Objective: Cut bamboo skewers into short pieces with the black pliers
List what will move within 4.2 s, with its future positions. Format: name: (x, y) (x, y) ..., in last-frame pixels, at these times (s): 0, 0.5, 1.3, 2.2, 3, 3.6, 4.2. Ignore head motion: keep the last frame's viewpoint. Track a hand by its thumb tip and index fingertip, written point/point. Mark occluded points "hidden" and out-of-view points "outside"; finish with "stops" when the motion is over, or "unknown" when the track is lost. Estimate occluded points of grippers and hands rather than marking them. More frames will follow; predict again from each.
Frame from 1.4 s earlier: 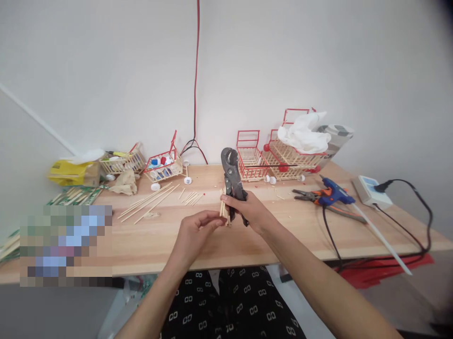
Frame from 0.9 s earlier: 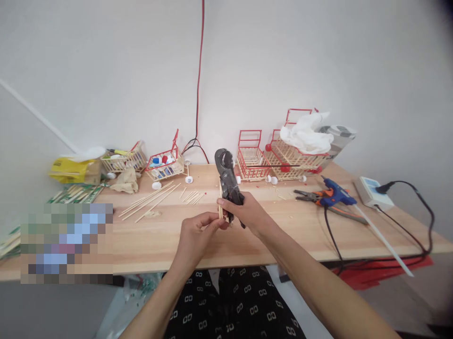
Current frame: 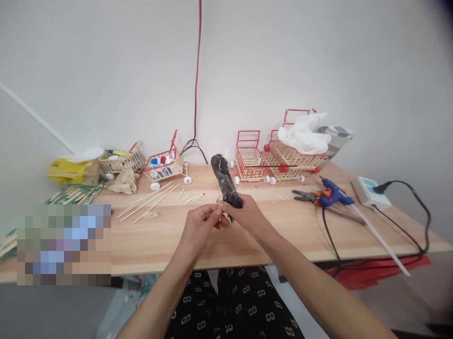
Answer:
black pliers: (226, 182) (257, 202) (249, 208) (253, 202) (254, 214) (267, 198) (278, 183)
bamboo skewer: (220, 200) (222, 178) (241, 183) (247, 184) (243, 195) (236, 186) (251, 186)
short bamboo piece: (218, 204) (216, 205) (231, 207) (237, 201) (238, 215) hidden hidden
left hand: (224, 208)/(227, 217) (220, 208)/(222, 216) (236, 212)/(236, 219) (240, 207)/(239, 213) (238, 219)/(237, 226) (229, 189)/(227, 193) (240, 195)/(236, 199)
right hand: (220, 203)/(225, 210) (261, 215)/(262, 221) (258, 222)/(258, 228) (254, 209)/(273, 223) (255, 219)/(273, 237) (271, 198)/(272, 221) (269, 196)/(262, 198)

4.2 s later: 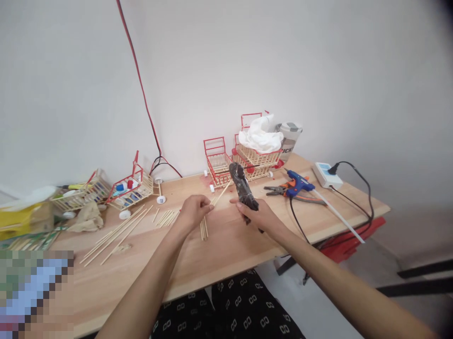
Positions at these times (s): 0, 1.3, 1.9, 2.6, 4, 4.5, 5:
black pliers: (243, 188) (210, 202) (208, 203) (209, 208) (216, 176) (215, 176) (208, 181)
bamboo skewer: (222, 195) hidden hidden hidden (209, 203) (208, 207) (204, 208)
left hand: (213, 207)/(210, 212) (212, 216)/(212, 217) (211, 212)/(212, 213) (210, 216)/(212, 215) (209, 214)/(209, 214) (203, 205)/(212, 207) (207, 211)/(209, 215)
right hand: (236, 203)/(233, 206) (214, 210)/(212, 212) (215, 210)/(212, 213) (215, 211)/(212, 212) (204, 196)/(213, 197) (206, 198)/(214, 202) (202, 200)/(209, 204)

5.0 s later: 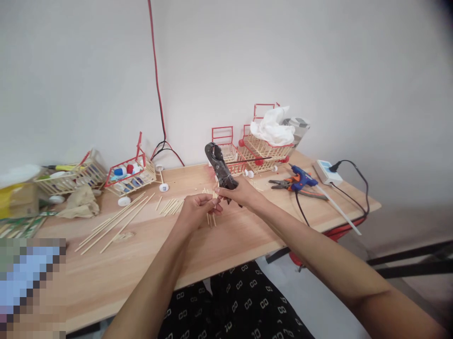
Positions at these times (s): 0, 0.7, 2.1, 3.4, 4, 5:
black pliers: (221, 169) (238, 195) (238, 194) (238, 199) (239, 199) (234, 204)
bamboo skewer: (217, 197) (224, 182) (224, 182) (225, 186) (226, 187) (222, 196)
short bamboo piece: (214, 198) (219, 196) (219, 196) (221, 199) (221, 198) (219, 205)
left hand: (221, 200)/(220, 204) (225, 201)/(226, 205) (225, 201)/(225, 205) (227, 205)/(225, 209) (228, 205)/(225, 210) (224, 211)/(220, 216)
right hand: (215, 189)/(221, 193) (246, 204)/(253, 215) (244, 205)/(251, 213) (242, 206)/(259, 217) (242, 207)/(259, 216) (239, 209)/(257, 220)

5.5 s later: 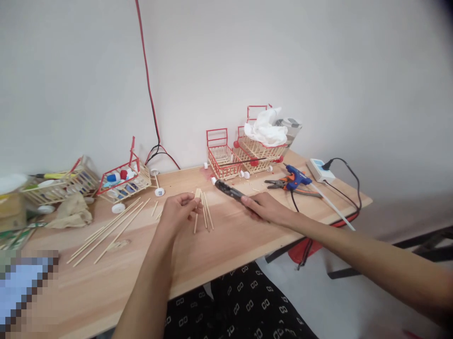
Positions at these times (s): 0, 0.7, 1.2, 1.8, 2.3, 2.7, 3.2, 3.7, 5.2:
black pliers: (232, 193) (234, 172) (262, 156) (255, 155) (231, 168) (228, 172) (216, 194) (215, 198) (231, 175)
bamboo skewer: hidden hidden (237, 193) (231, 197) (227, 199) (225, 199) hidden hidden (223, 201)
short bamboo piece: (197, 195) (204, 191) (209, 189) (222, 188) (226, 197) (225, 198) hidden hidden (223, 203)
left hand: (201, 200)/(201, 204) (161, 210)/(160, 219) (208, 192)/(207, 194) (228, 191)/(223, 194) (234, 195)/(233, 200) (231, 195)/(233, 202) (217, 200)/(218, 200) (215, 200)/(217, 199) (223, 214)/(226, 214)
right hand: (242, 198)/(255, 217) (242, 171)/(232, 190) (273, 159)/(249, 172) (248, 163)/(242, 175) (225, 184)/(230, 190) (225, 188)/(230, 193) (226, 197)/(222, 198) (225, 197)/(222, 197) (223, 192)/(228, 198)

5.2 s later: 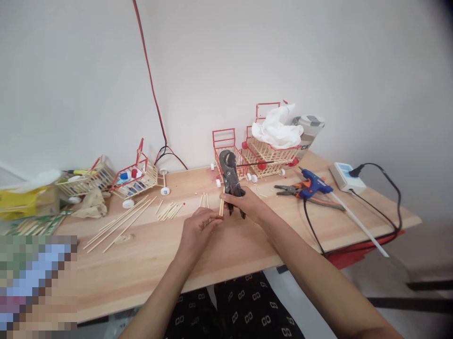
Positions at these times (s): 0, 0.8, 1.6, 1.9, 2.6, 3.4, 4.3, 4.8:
black pliers: (231, 180) (229, 181) (229, 181) (229, 181) (225, 181) (232, 198) (223, 201) (223, 201)
bamboo skewer: (222, 205) (220, 206) (220, 207) (221, 208) (219, 208) (204, 191) (209, 194) (211, 197)
short bamboo piece: (220, 208) (217, 209) (218, 209) (219, 211) (210, 205) (200, 198) (204, 200) (206, 202)
left hand: (220, 219)/(224, 220) (216, 216)/(221, 222) (218, 220)/(221, 225) (219, 222)/(223, 223) (221, 204)/(220, 206) (203, 197)/(206, 201) (208, 203)/(212, 204) (209, 204)/(213, 205)
right hand: (220, 197)/(226, 203) (218, 197)/(224, 204) (218, 199)/(223, 204) (219, 199)/(223, 202) (219, 199)/(222, 203) (233, 203)/(237, 217) (226, 208)/(232, 218) (226, 209)/(236, 220)

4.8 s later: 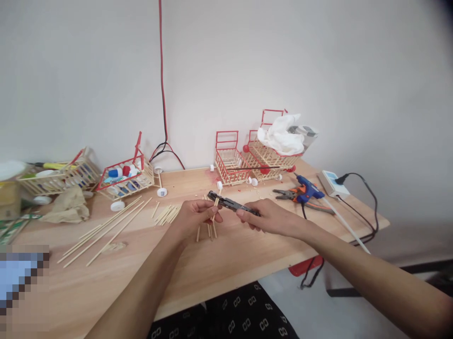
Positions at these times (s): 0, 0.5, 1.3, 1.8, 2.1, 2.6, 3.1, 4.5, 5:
black pliers: (233, 204) (234, 208) (239, 214) (244, 207) (233, 189) (232, 188) (231, 190) (222, 206) (228, 201)
bamboo skewer: (217, 200) (220, 205) (224, 218) (224, 217) (175, 197) hidden hidden hidden hidden
short bamboo piece: (215, 205) (218, 209) (222, 219) (221, 219) hidden hidden hidden hidden hidden
left hand: (220, 208)/(222, 209) (225, 210)/(225, 212) (232, 217)/(229, 220) (231, 217)/(229, 220) (177, 202)/(173, 210) (143, 209)/(139, 212) (101, 255)/(94, 262) (228, 207)/(229, 207) (218, 206)/(220, 209)
right hand: (239, 214)/(245, 225) (239, 214)/(252, 229) (243, 220)/(262, 235) (253, 212)/(264, 235) (240, 192)/(238, 214) (238, 186)/(230, 206) (235, 189)/(228, 208) (233, 206)/(231, 206) (236, 205)/(235, 207)

